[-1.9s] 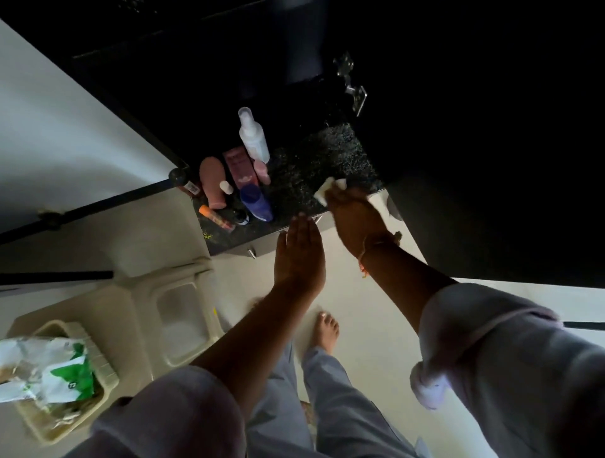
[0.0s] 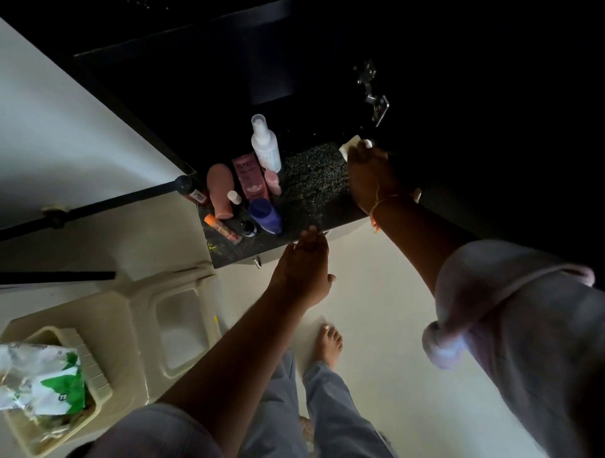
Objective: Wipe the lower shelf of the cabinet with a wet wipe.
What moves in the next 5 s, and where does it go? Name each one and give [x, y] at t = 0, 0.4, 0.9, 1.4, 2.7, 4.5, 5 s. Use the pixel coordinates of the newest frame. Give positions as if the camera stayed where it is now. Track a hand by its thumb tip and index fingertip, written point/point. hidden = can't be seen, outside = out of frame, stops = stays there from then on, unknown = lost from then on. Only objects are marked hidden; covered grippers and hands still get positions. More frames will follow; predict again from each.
folded pale wet wipe: [351, 146] [345, 204] [336, 128] [330, 213] [341, 185] [375, 181] [334, 166]
left hand: [333, 272]/[317, 226] [332, 272]/[318, 224] [329, 273]/[316, 226] [329, 272]/[318, 225] [314, 282]/[305, 239] stops
right hand: [360, 167]/[358, 150] [352, 229]/[351, 199] [348, 142]/[337, 118] [348, 240]/[328, 212] [348, 198]/[342, 183] [384, 195]/[384, 194] unknown

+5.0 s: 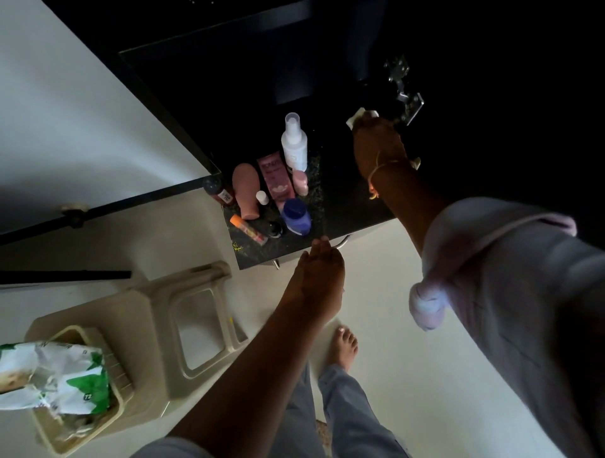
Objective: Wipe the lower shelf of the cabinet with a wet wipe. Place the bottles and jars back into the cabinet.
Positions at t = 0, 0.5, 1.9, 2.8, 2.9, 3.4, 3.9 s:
folded pale wet wipe: [365, 166] [321, 151] [321, 278] [17, 406] outside [20, 435] outside
left hand: [339, 283]/[329, 240] [338, 280]/[329, 239] [325, 315]/[300, 292] [58, 389]/[77, 383] [30, 415]/[47, 410] [68, 424]/[64, 417] [73, 420]/[55, 417]

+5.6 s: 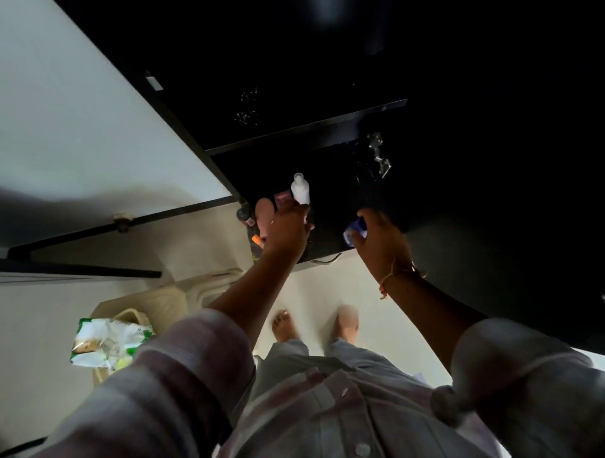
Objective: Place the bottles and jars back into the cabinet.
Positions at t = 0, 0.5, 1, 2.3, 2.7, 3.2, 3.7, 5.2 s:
blue lotion bottle: [355, 231] [373, 211] [374, 208] [381, 205] stops
white spray bottle: [300, 189] [300, 189] [300, 189] [300, 189] [300, 189] [301, 196] [353, 188] hidden
right hand: [349, 232]/[358, 214] [380, 207]/[381, 194] [383, 205]/[384, 187] [375, 240]/[380, 228] [328, 207]/[335, 185] [305, 191]/[298, 186] [357, 179]/[352, 176] [327, 184]/[330, 179]

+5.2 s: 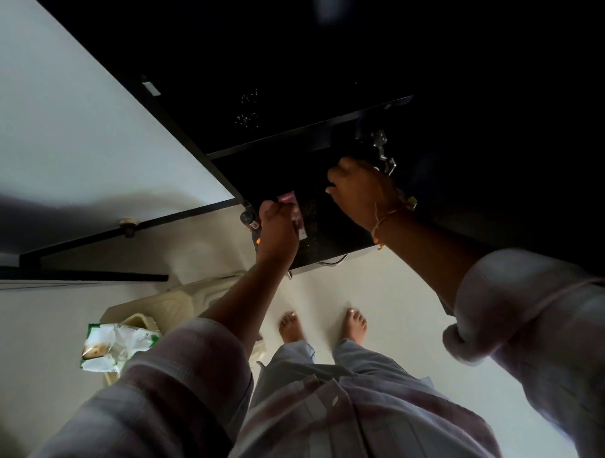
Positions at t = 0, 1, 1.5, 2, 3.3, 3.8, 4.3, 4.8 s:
dark pink tube: [294, 213] [290, 210] [331, 211] [356, 214] [358, 211] stops
dark bottle with white cap: hidden hidden [301, 209] [335, 199] [333, 187] stops
left hand: [292, 217]/[297, 210] [277, 226]/[281, 217] [299, 207]/[300, 201] [337, 198]/[335, 191] [333, 195]/[325, 179] [262, 223]/[265, 216] [264, 253]/[257, 245] [272, 247]/[262, 243]
right hand: [332, 185]/[335, 180] [294, 232]/[306, 218] [328, 227]/[330, 241] [364, 234]/[364, 242] [364, 230]/[368, 235] [324, 240]/[317, 235] [283, 257]/[285, 240] [288, 247]/[287, 241]

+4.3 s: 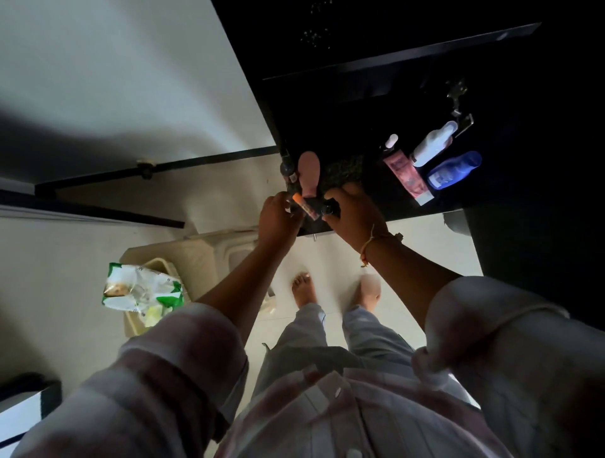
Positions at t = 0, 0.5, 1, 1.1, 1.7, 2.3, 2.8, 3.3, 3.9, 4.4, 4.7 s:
small black-capped bottle: [328, 209] [330, 208] [388, 205] [400, 203] [420, 197] stops
orange-capped lip balm stick: [305, 206] [306, 205] [312, 220] [328, 220] [384, 180] [394, 181] stops
rounded peach bottle: [308, 173] [308, 173] [308, 173] [308, 173] [308, 173] [308, 173] [308, 173] [309, 171] [319, 177] [387, 199] [388, 200]
dark bottle with red label: [288, 172] [288, 172] [288, 172] [288, 172] [288, 172] [288, 172] [288, 172] [288, 172] [295, 165] [371, 155] [375, 154]
left hand: [303, 210]/[295, 201] [310, 204]/[299, 199] [317, 210]/[299, 214] [334, 211]/[321, 210] [386, 175]/[376, 177] [395, 178]/[381, 179] [340, 193]/[339, 193] [292, 181]/[274, 151] [306, 170]/[297, 156] [376, 155]/[369, 143] [377, 153]/[369, 138]
right hand: [324, 217]/[328, 198] [330, 207]/[329, 200] [388, 205]/[391, 195] [402, 204]/[404, 195] [427, 197]/[424, 188] [426, 197]/[428, 182] [381, 203]/[387, 201] [303, 180]/[320, 181] [318, 189]/[327, 202] [393, 214]/[394, 220] [402, 215]/[400, 214]

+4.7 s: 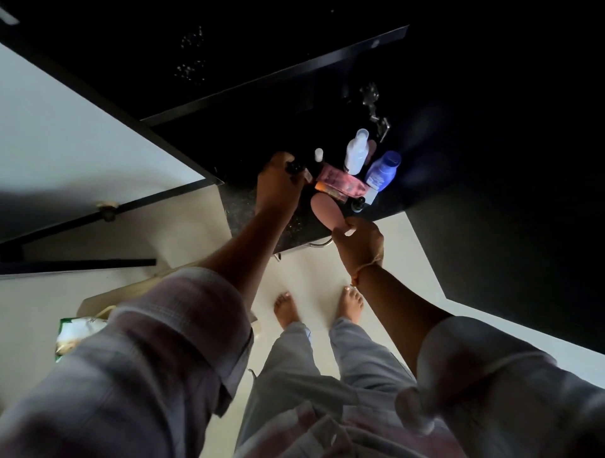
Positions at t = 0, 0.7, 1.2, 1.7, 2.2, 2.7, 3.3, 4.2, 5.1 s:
folded pale wet wipe: [110, 367] [110, 367] [110, 367] [110, 367] [110, 367] [110, 367] [104, 369] [229, 266] [296, 224]
left hand: [300, 169]/[291, 155] [316, 176]/[302, 166] [302, 194]/[293, 171] [256, 239]/[241, 222] [120, 349]/[104, 348] [117, 371]/[100, 375] [104, 370]/[103, 373] [234, 275]/[223, 275] [243, 268]/[231, 250]
right hand: [339, 227]/[339, 226] [339, 227]/[356, 222] [329, 232]/[345, 223] [286, 233]/[294, 216] [151, 329]/[153, 306] [134, 366]/[132, 341] [139, 357]/[141, 333] [227, 272]/[233, 260] [298, 244]/[295, 222]

